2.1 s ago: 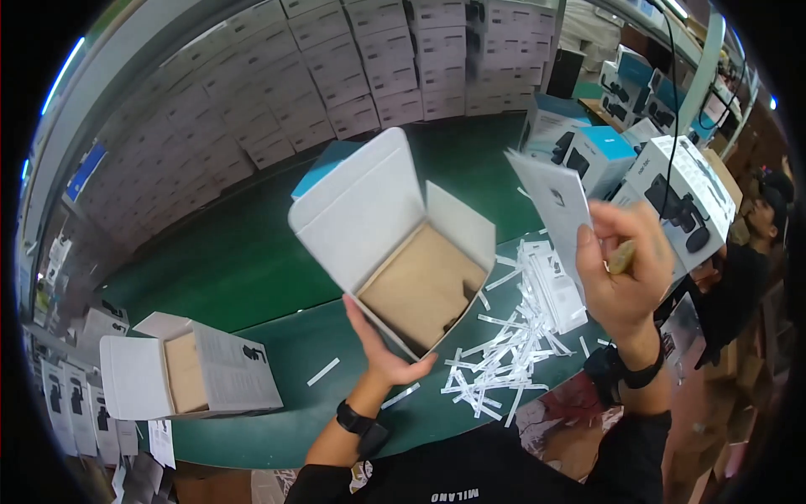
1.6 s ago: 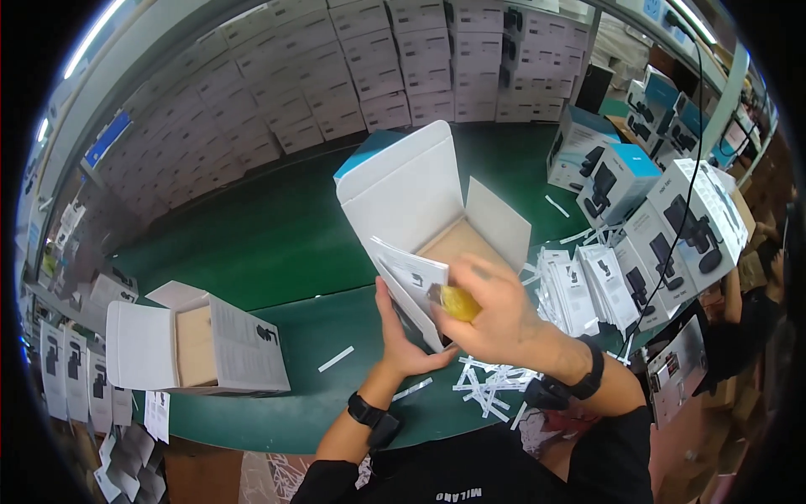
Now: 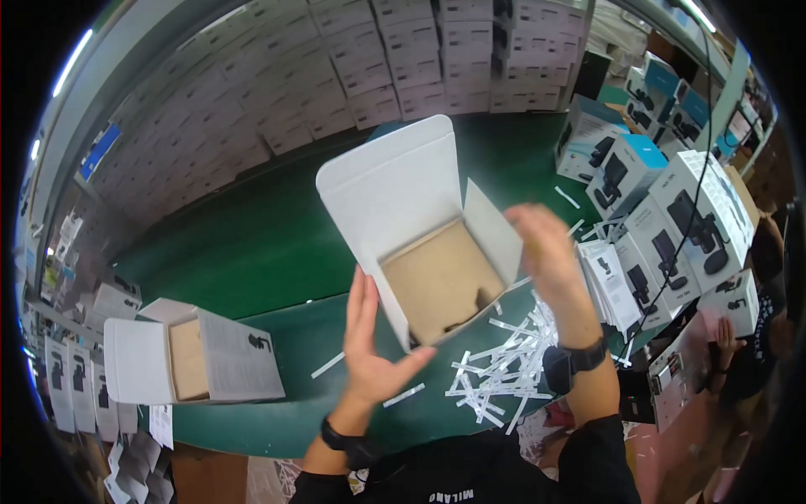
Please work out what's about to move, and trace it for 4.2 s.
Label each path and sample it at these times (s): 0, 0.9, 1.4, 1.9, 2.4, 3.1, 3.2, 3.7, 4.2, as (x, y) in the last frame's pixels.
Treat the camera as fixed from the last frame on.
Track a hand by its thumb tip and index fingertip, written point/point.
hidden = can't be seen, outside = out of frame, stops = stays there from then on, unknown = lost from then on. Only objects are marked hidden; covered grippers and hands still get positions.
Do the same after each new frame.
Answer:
yellow utility knife: (529, 252) (509, 252) (433, 237) (408, 245) (461, 234) (505, 246) (515, 239) (523, 238) hidden
white adhesive backing strip: hidden (379, 279) (379, 279) (381, 277) (440, 234) hidden hidden hidden hidden
white adhesive backing strip: hidden hidden hidden hidden hidden (482, 248) (469, 233) (494, 248) hidden
left hand: (430, 348)/(371, 274) (473, 323)/(456, 276) (474, 312)/(465, 299) (471, 311)/(464, 299) (466, 309)/(462, 299) (472, 314)/(465, 301) (471, 313)/(464, 301) stops
right hand: (515, 220)/(518, 221) (504, 247)/(516, 246) (415, 232)/(431, 231) (398, 243)/(414, 240) (443, 193)/(442, 205) (483, 257)/(499, 233) (495, 245)/(509, 223) (507, 234)/(514, 235) (525, 213)/(514, 218)

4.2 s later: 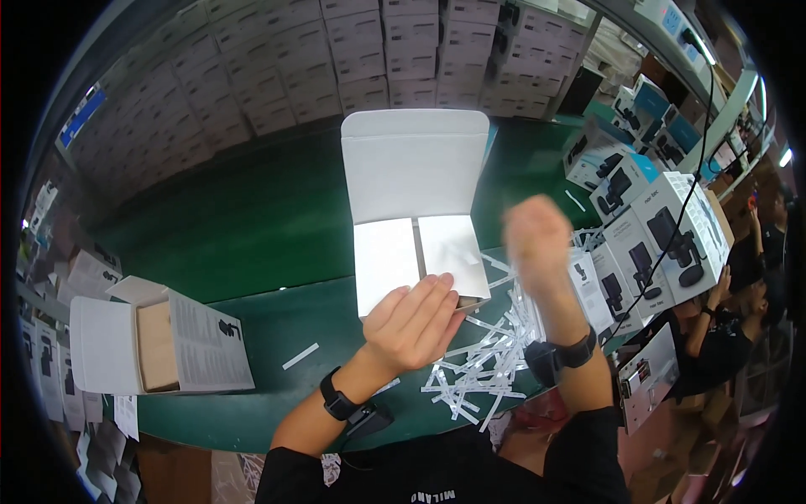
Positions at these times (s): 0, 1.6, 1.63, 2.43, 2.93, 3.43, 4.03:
white product box with blue lid: (418, 261) (430, 259) (432, 257) (433, 267) (425, 272) (428, 268) (421, 270)
yellow utility knife: hidden (540, 213) (534, 229) (506, 290) (511, 288) (508, 296) hidden
white adhesive backing strip: hidden (436, 266) (436, 266) (467, 303) hidden hidden hidden
left hand: (453, 305)/(449, 293) (463, 302)/(461, 290) (462, 315)/(462, 304) (466, 305)/(491, 310) (425, 304)/(444, 313) (401, 312)/(386, 280) (424, 329)/(405, 310)
right hand: (520, 212)/(507, 215) (572, 182)/(503, 179) (560, 203)/(499, 201) (514, 296)/(511, 262) (472, 305)/(484, 253) (467, 299)/(482, 280) (448, 322)/(468, 302)

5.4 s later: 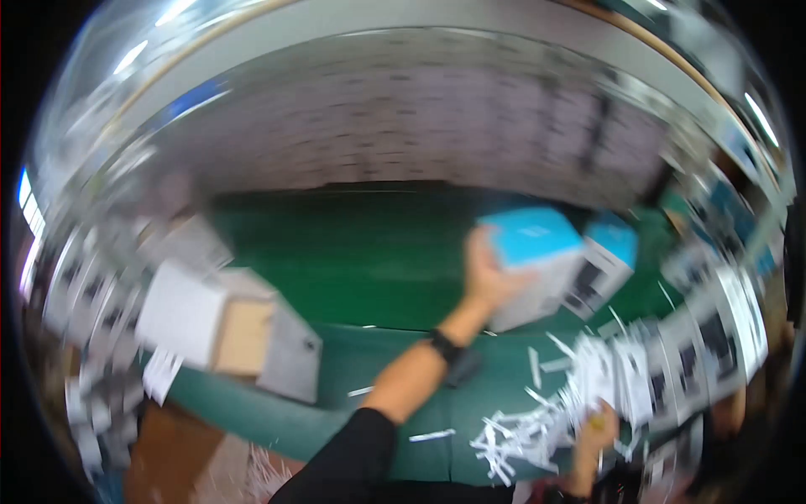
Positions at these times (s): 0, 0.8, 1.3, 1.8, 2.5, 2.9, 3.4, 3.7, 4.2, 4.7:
white product box with blue lid: (531, 265) (584, 255) stops
white product box with blue lid: (252, 334) (250, 329) (500, 319) (500, 331) (501, 333) (503, 336) (499, 332) (494, 334) (483, 326) (516, 344)
yellow utility knife: (596, 423) (591, 371) (490, 354) (559, 332) (572, 318) (564, 338) (483, 333) (497, 318) (488, 321) hidden
white instruction booklet: (594, 375) (568, 346) (466, 318) hidden hidden hidden hidden hidden hidden hidden
white adhesive backing strip: hidden hidden hidden hidden (450, 328) (450, 328) (456, 336) (478, 309) (460, 345) (542, 275)
left hand: (525, 275)/(495, 229) (301, 367)/(233, 367) (478, 397)/(432, 331) (470, 375)/(448, 303) (512, 382)/(515, 340) (513, 387)/(516, 349) (517, 382)/(518, 370) (521, 378)/(522, 368) (517, 372)/(517, 363) (502, 393)/(503, 375)
right hand: (590, 414)/(599, 403) (575, 363)/(584, 363) (469, 349)/(491, 337) (542, 330)/(549, 336) (557, 313)/(568, 311) (548, 335)/(561, 336) (475, 321)/(488, 323) (481, 315)/(494, 318) (475, 314)/(487, 308) (564, 278)/(549, 264)

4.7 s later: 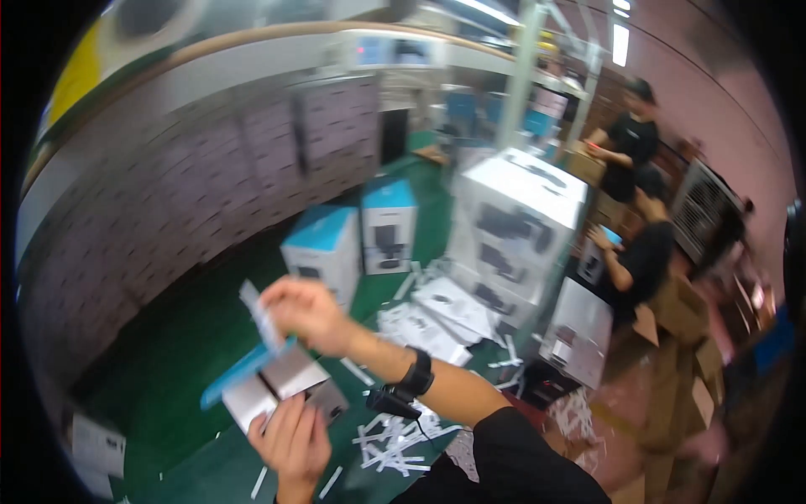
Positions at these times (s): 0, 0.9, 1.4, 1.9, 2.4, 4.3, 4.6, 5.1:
white product box with blue lid: (280, 388) (500, 417) (265, 398) (477, 370) (477, 373) (419, 404) (321, 317) (329, 305)
yellow utility knife: hidden hidden hidden (313, 394) hidden (366, 406) (631, 378) (575, 402)
left hand: (318, 426)/(301, 415) (303, 401)/(325, 424) (323, 410)/(346, 421) (267, 436)/(283, 446) (245, 449)/(213, 416) (228, 355)/(209, 338) (247, 294)/(224, 278) (298, 357)/(270, 329)
right hand: (275, 306)/(261, 301) (350, 380)/(345, 351) (361, 362)/(349, 341) (313, 420)/(305, 384) (290, 437)/(295, 418) (350, 414)/(356, 386) (636, 375)/(633, 363) (557, 414)/(546, 383)

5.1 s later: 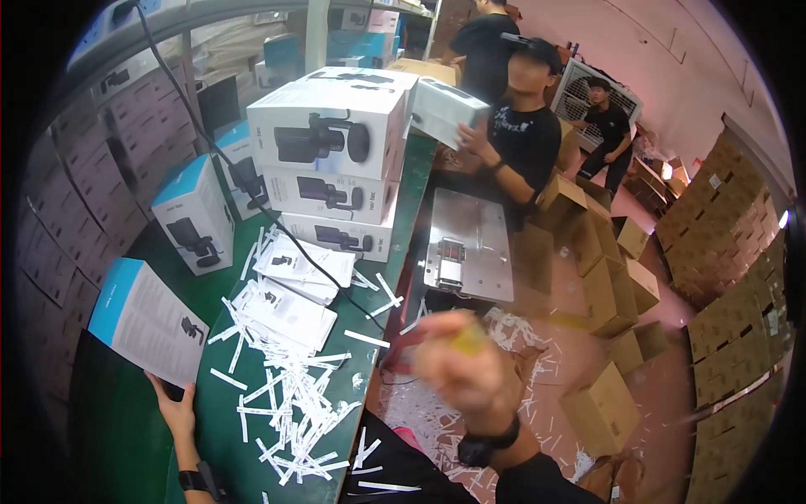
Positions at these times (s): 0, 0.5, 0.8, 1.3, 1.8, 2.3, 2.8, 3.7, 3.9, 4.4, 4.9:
white product box with blue lid: (149, 321) (156, 299) (164, 270) stops
yellow utility knife: (467, 340) (337, 466) (318, 474) (300, 472) (284, 470) (268, 487) (264, 483) (276, 494) (271, 488) (259, 488) (247, 488)
left hand: (185, 386)/(149, 369) (183, 373)/(159, 365) (189, 352)/(174, 348) (219, 400)/(201, 377) outside outside/(266, 488) outside/(262, 492) outside/(281, 500) outside outside outside
right hand: (445, 365)/(413, 326) (322, 482)/(300, 469) (315, 491)/(307, 480) (291, 481)/(290, 475) (272, 477)/(281, 476) (255, 488)/(249, 480) (257, 499)/(254, 488) outside/(262, 497) (271, 500)/(272, 498) (258, 500)/(262, 503) (249, 502)/(256, 502)

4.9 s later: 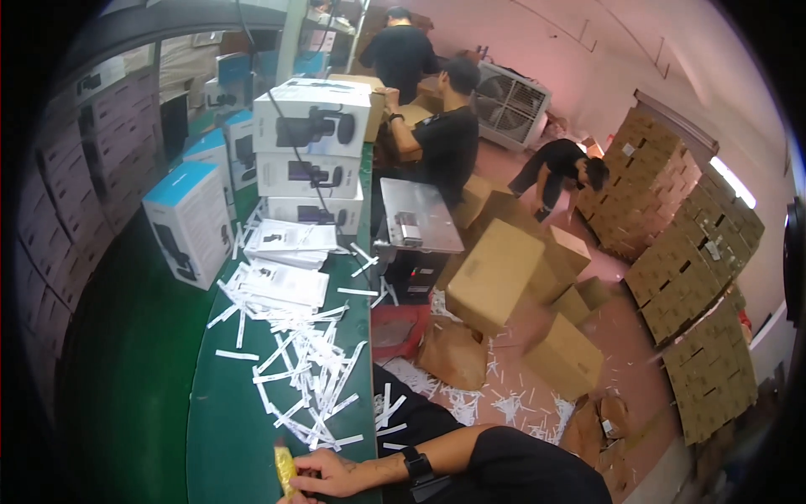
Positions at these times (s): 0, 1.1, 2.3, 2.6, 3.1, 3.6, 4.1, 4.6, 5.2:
white product box with blue lid: hidden hidden hidden hidden hidden hidden hidden (195, 405) (228, 355)
yellow utility knife: (286, 469) (292, 458) (290, 457) (300, 402) (321, 325) (280, 257) (253, 252) (243, 267) (218, 309)
white instruction booklet: (293, 238) (293, 238) (293, 238) (293, 238) (293, 238) (304, 238) (290, 232) (262, 258) (186, 344)
left hand: (293, 492)/(301, 492) (301, 486)/(308, 484) (302, 489)/(309, 487) outside unknown
right hand: (294, 482)/(298, 484) (297, 473)/(304, 481) (299, 477)/(303, 479) (301, 418)/(293, 401) (306, 331)/(307, 321) (285, 265)/(277, 252) (264, 248)/(262, 244) (261, 243)/(224, 208) (205, 318)/(194, 291)

